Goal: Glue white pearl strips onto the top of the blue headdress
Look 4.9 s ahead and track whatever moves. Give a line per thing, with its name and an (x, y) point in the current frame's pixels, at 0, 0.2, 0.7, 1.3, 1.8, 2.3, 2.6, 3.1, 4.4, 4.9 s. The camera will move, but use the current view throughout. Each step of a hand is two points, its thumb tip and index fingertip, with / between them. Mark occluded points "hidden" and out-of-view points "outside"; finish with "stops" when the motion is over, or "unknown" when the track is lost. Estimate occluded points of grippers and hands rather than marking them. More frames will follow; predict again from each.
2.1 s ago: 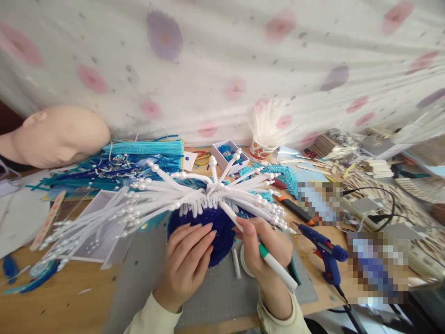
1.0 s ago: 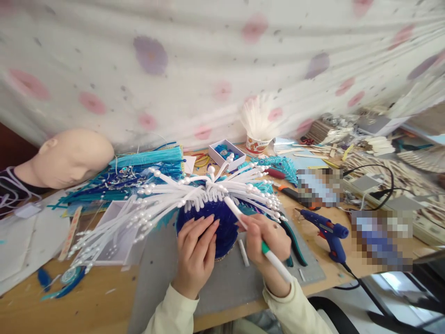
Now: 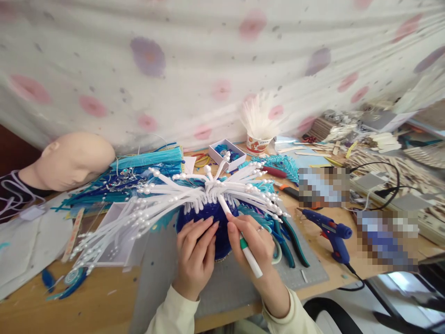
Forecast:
white pen with green band: (241, 239) (239, 240) (248, 225) (232, 210) (232, 189) (231, 163) (232, 165) (236, 168) (390, 246) (299, 247)
left hand: (210, 235)/(220, 223) (209, 235)/(219, 222) (209, 229)/(217, 219) (207, 223)/(205, 212) (208, 223)/(205, 212) (215, 223)/(218, 209) (226, 217)/(223, 200) (221, 215)/(221, 199) (261, 243)/(249, 201) (204, 301)/(226, 294)
right hand: (232, 223)/(224, 221) (229, 218)/(221, 219) (233, 202)/(233, 223) (217, 188)/(220, 209) (211, 177)/(230, 201) (207, 161)/(219, 191) (205, 165)/(223, 193) (211, 165)/(225, 192) (397, 194)/(347, 228) (279, 239)/(272, 233)

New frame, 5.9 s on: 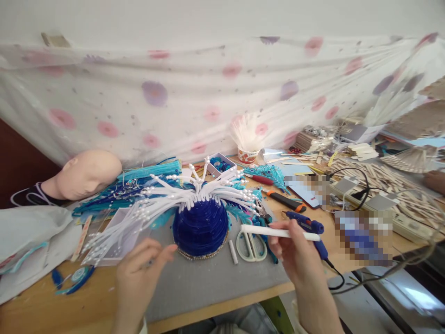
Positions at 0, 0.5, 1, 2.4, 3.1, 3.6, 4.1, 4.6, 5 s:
white pen with green band: (280, 233) (228, 245) (218, 241) (241, 263) (239, 269) (238, 275) (289, 276) (302, 247) (295, 234)
left hand: (175, 242)/(175, 251) (201, 242)/(206, 245) (195, 255)/(203, 268) (200, 259)/(211, 255) (203, 258)/(198, 280) (197, 251)/(194, 276) (184, 257)/(183, 259) (158, 256)/(154, 261) (161, 252)/(155, 257)
right hand: (291, 219)/(271, 228) (231, 231)/(222, 237) (229, 231)/(224, 242) (228, 254)/(231, 264) (233, 261)/(235, 269) (228, 275)/(224, 270) (275, 266)/(274, 268) (306, 254)/(301, 246) (298, 243)/(294, 235)

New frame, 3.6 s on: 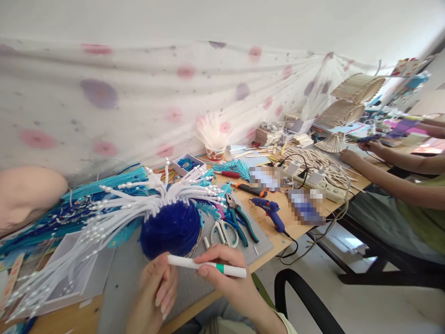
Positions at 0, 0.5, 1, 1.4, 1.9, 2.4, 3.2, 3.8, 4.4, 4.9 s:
white pen with green band: (207, 266) (249, 253) (264, 225) (259, 217) (251, 211) (246, 212) (244, 220) stops
left hand: (165, 255)/(166, 282) (151, 266)/(153, 269) (124, 275)/(120, 282) (127, 270)/(120, 277) (122, 272)/(122, 268) (112, 285)/(117, 290) (47, 263)/(61, 277) (98, 290)/(128, 287) (117, 299)/(140, 284) (83, 233)/(84, 231)
right hand: (197, 268)/(193, 266) (240, 248)/(240, 250) (267, 231)/(264, 226) (261, 224)/(259, 217) (256, 223)/(249, 217) (248, 223)/(246, 219) (196, 273)/(191, 272) (139, 282)/(135, 279) (150, 276)/(145, 292) (140, 285)/(123, 296)

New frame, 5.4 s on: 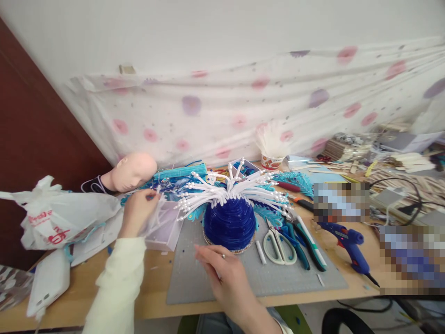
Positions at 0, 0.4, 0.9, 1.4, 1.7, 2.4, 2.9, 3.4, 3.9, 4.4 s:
white pearl-tipped strip: hidden hidden (152, 237) (187, 262) (194, 263) (197, 264) (198, 266) (196, 270) (194, 269) (203, 246)
bunch of white pearl-tipped strips: (157, 212) (149, 210) (151, 219) (144, 223) (145, 223) (168, 210) (162, 192) (173, 209) (165, 199) (169, 207)
left hand: (162, 196)/(162, 200) (152, 183)/(151, 184) (149, 214)/(140, 204) (137, 224)/(131, 222) (128, 209)/(131, 218) (171, 208)/(169, 203) (169, 197)/(169, 193) (176, 208)/(175, 203) (176, 192)/(175, 189) (158, 200)/(161, 201)
right hand: (201, 262)/(193, 263) (218, 259)/(201, 243) (191, 284)/(196, 235) (198, 266)/(193, 284) (204, 265)/(202, 287) (208, 269)/(203, 290) (209, 269)/(207, 292) (208, 273)/(208, 296) (206, 272)/(206, 295) (209, 258)/(202, 267)

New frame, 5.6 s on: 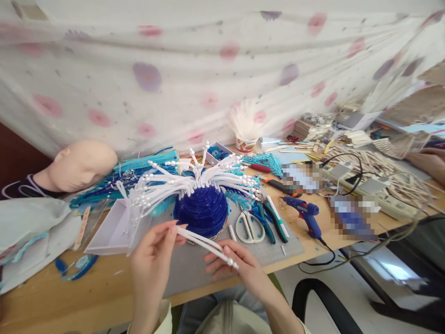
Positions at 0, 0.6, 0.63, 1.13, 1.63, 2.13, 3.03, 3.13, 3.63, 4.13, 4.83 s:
white pearl-tipped strip: (205, 243) (196, 248) (196, 247) (217, 253) (218, 252) (220, 251) (242, 252) (241, 249) (234, 249) (234, 242) (243, 262)
left hand: (175, 224)/(174, 224) (165, 233)/(162, 233) (164, 234)/(161, 234) (194, 258)/(189, 258) (195, 260)/(197, 262) (198, 257)/(203, 246) (219, 257)/(217, 254) (218, 255)/(218, 253) (216, 257)/(215, 253) (213, 248)/(217, 251) (215, 249)/(219, 252)
right hand: (223, 246)/(208, 252) (226, 252)/(212, 244) (227, 248)/(211, 245) (239, 246)/(231, 251) (232, 245)/(231, 246) (240, 247)/(242, 245) (219, 247)/(222, 252) (217, 247)/(223, 251) (212, 257)/(220, 252) (211, 242)/(219, 244) (216, 248)/(219, 250)

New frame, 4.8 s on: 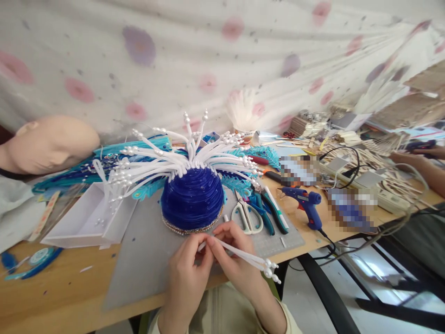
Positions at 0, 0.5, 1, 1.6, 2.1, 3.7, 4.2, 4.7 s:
blue hot glue gun: (307, 199) (307, 199) (307, 199) (307, 199) (307, 199) (307, 199) (307, 200) (375, 226)
white pearl-tipped strip: (240, 253) (237, 275) (236, 276) (244, 264) (238, 239) (177, 230) (160, 232) (124, 243)
left hand: (207, 239)/(212, 242) (211, 240)/(214, 246) (209, 243)/(213, 256) (210, 243)/(215, 254) (220, 240)/(222, 263) (197, 220)/(194, 221) (182, 220)/(180, 221) (155, 222)/(147, 221)
right hand: (209, 237)/(213, 240) (216, 235)/(215, 257) (215, 242)/(215, 259) (214, 240)/(217, 253) (219, 241)/(217, 244) unknown

